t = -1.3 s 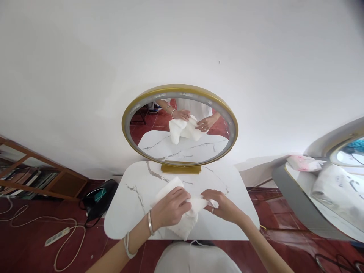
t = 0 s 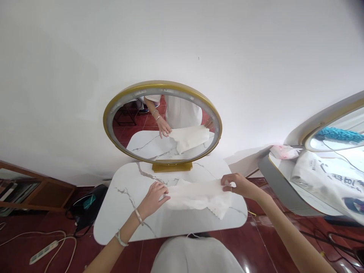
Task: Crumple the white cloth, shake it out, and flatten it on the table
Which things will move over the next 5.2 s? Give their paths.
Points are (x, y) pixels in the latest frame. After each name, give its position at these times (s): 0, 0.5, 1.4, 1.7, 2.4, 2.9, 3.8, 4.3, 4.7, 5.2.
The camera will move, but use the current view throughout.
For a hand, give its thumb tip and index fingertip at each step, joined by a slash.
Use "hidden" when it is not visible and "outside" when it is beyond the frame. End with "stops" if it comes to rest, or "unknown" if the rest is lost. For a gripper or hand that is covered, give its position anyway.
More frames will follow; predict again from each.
white cloth: (197, 197) (198, 200) (209, 190) (216, 209) (202, 197) (203, 193) (211, 182) (217, 196) (216, 194) (216, 176)
left hand: (169, 196)/(167, 197) (170, 199)/(168, 201) (162, 185)/(164, 185) (158, 194)/(159, 198) (189, 176)/(190, 169) (193, 171)/(192, 163) (205, 161)/(203, 160) (211, 183)/(211, 173) (212, 185)/(208, 174) (218, 174)/(218, 165)
right hand: (222, 187)/(224, 189) (225, 191)/(227, 194) (267, 190)/(258, 187) (316, 217)/(300, 201) (207, 178)/(205, 171) (200, 174)/(196, 166) (211, 160)/(212, 155) (223, 187)/(224, 175) (223, 187)/(223, 176) (223, 172)/(219, 165)

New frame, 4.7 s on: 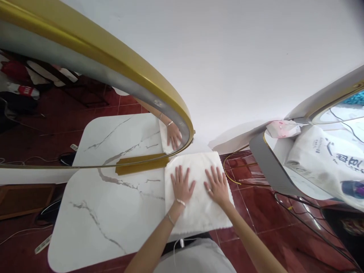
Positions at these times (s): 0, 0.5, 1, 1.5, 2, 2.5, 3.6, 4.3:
white cloth: (198, 193) (199, 170) (199, 202) (196, 198) (166, 201) (124, 206) (100, 243) (122, 208)
left hand: (193, 181)/(189, 169) (201, 166)/(202, 155) (201, 234)/(201, 214) (172, 174)/(176, 173) (160, 179)/(155, 168) (122, 183)/(116, 174) (86, 242)/(79, 233) (118, 189)/(114, 179)
right hand: (206, 182)/(206, 169) (207, 164)/(203, 155) (210, 215)/(212, 201) (205, 180)/(209, 168) (169, 181)/(169, 169) (128, 187)/(127, 174) outside/(92, 253) (125, 206)/(120, 195)

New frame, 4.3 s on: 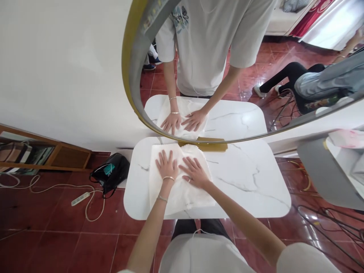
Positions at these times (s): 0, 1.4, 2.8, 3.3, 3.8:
white cloth: (180, 178) (232, 192) (286, 209) (291, 207) (317, 158)
left hand: (175, 161)/(171, 152) (228, 184)/(227, 171) (268, 177)/(264, 180) (265, 182)/(259, 184) (220, 82)/(206, 89)
right hand: (183, 177)/(179, 166) (235, 220)/(234, 194) (275, 181)/(270, 179) (311, 187)/(313, 188) outside

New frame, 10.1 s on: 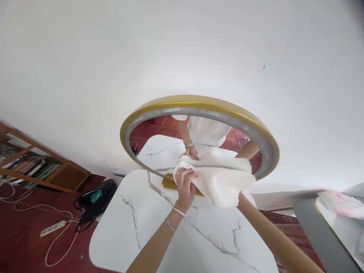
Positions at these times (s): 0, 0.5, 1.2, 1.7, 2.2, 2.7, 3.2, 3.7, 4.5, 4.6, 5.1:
white cloth: (216, 180) (225, 158) (206, 218) (211, 252) (199, 255) (200, 262) (203, 262) (197, 249) outside (227, 269) (209, 238)
left hand: (189, 179)/(197, 177) (183, 151)/(186, 143) (178, 224)/(186, 218) (186, 253)/(199, 253) (175, 262)/(192, 254) (175, 260)/(192, 258) outside/(186, 268) (167, 232)/(163, 235) (162, 237)/(157, 231) (179, 200)/(175, 198) (199, 206)/(202, 196)

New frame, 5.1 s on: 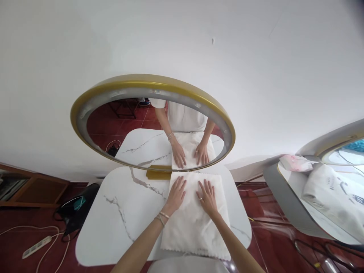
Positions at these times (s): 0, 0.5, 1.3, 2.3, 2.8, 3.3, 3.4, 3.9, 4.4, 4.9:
white cloth: (195, 215) (206, 198) (216, 204) (217, 206) (213, 217) (210, 216) (211, 217) (189, 217) (166, 214) (140, 201)
left hand: (184, 191)/(187, 181) (194, 175)/(194, 167) (213, 190)/(213, 178) (220, 221)/(223, 206) (199, 197)/(197, 189) (197, 186)/(199, 188) (196, 185)/(200, 188) (185, 192)/(184, 180) (162, 189)/(160, 178) (135, 180)/(132, 171)
right hand: (199, 193)/(200, 183) (198, 178)/(194, 171) (222, 191)/(222, 179) (227, 204)/(229, 192) (225, 213)/(231, 205) (225, 203)/(226, 200) (225, 203)/(227, 200) (191, 191)/(196, 182) (168, 187)/(172, 176) (141, 180)/(145, 170)

